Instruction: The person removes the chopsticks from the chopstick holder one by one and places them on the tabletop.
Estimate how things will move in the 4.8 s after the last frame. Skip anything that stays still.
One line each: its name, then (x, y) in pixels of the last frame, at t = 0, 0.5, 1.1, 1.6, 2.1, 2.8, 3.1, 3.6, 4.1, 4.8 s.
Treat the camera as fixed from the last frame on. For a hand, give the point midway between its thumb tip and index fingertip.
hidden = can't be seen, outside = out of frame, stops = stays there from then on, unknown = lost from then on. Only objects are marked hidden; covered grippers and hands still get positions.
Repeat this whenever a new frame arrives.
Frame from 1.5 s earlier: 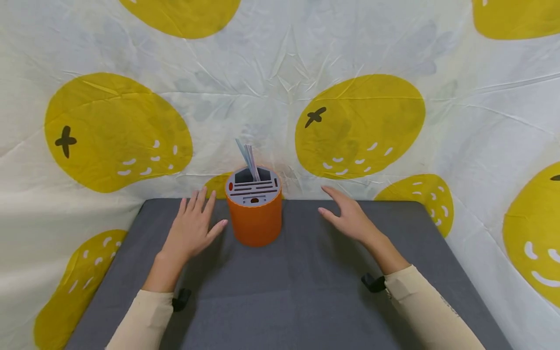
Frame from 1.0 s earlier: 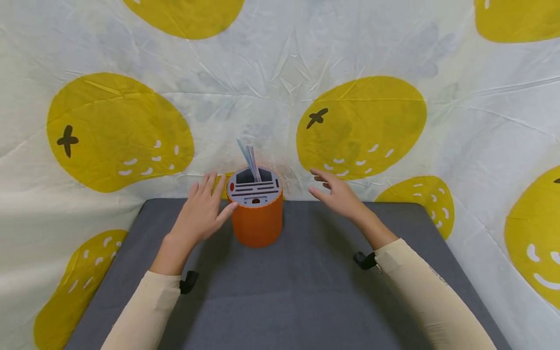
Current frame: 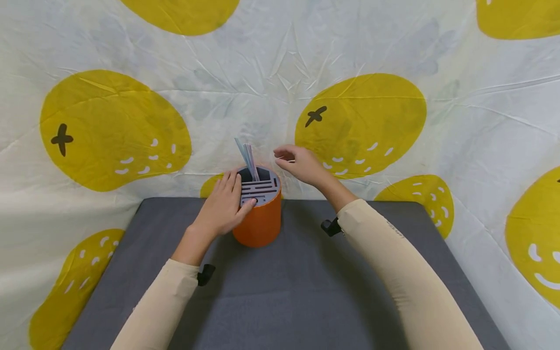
pink chopstick: hidden hidden hidden (254, 164) (254, 166) (260, 167) (267, 158) (282, 142) (309, 126) (320, 180)
right hand: (279, 157) (265, 160) (257, 162) (258, 163) (259, 165) (263, 160) (271, 150) (291, 130) (318, 116) (328, 160)

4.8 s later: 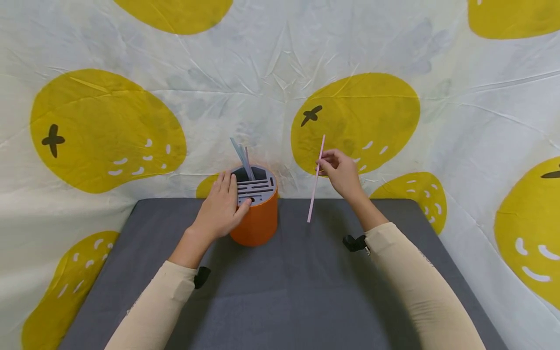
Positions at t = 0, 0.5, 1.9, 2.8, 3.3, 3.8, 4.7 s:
pink chopstick: (316, 179) (307, 211) (301, 241) stops
right hand: (324, 159) (313, 190) (304, 222) (304, 207) (289, 174) (264, 160) (251, 157)

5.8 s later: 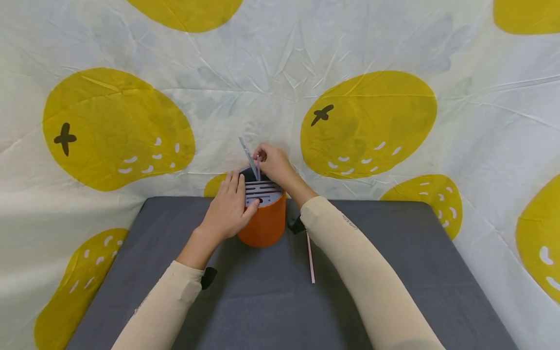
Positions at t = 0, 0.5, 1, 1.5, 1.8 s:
pink chopstick: (259, 165) (258, 166) (259, 165) (265, 158) (270, 151)
right hand: (261, 160) (263, 160) (261, 159) (269, 149) (276, 140)

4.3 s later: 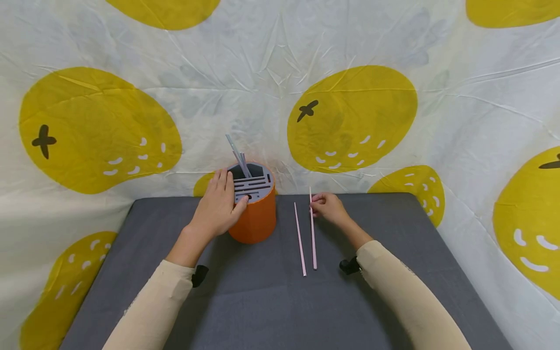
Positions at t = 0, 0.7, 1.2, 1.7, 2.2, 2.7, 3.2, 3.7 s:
pink chopstick: (312, 228) (309, 238) stops
right hand: (317, 205) (311, 216) (310, 218) (310, 219) (312, 215) (306, 192) (281, 167) (254, 159)

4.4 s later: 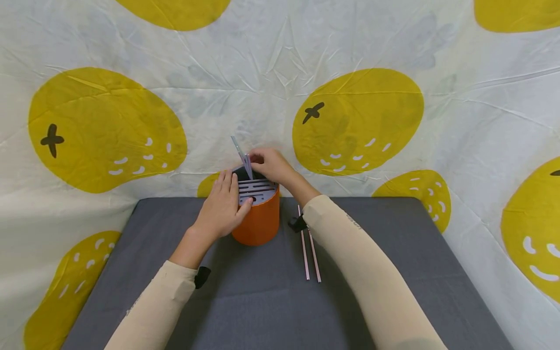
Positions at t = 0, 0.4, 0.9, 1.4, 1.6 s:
pale green chopstick: hidden (250, 164) (250, 163) (258, 156) (262, 150)
right hand: (250, 162) (250, 165) (250, 161) (261, 150) (267, 142)

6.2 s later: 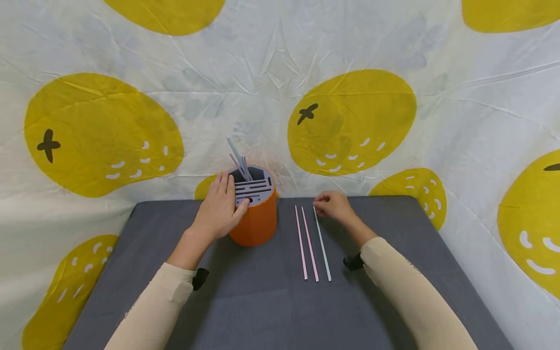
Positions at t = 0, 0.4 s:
right hand: (320, 205) (303, 179)

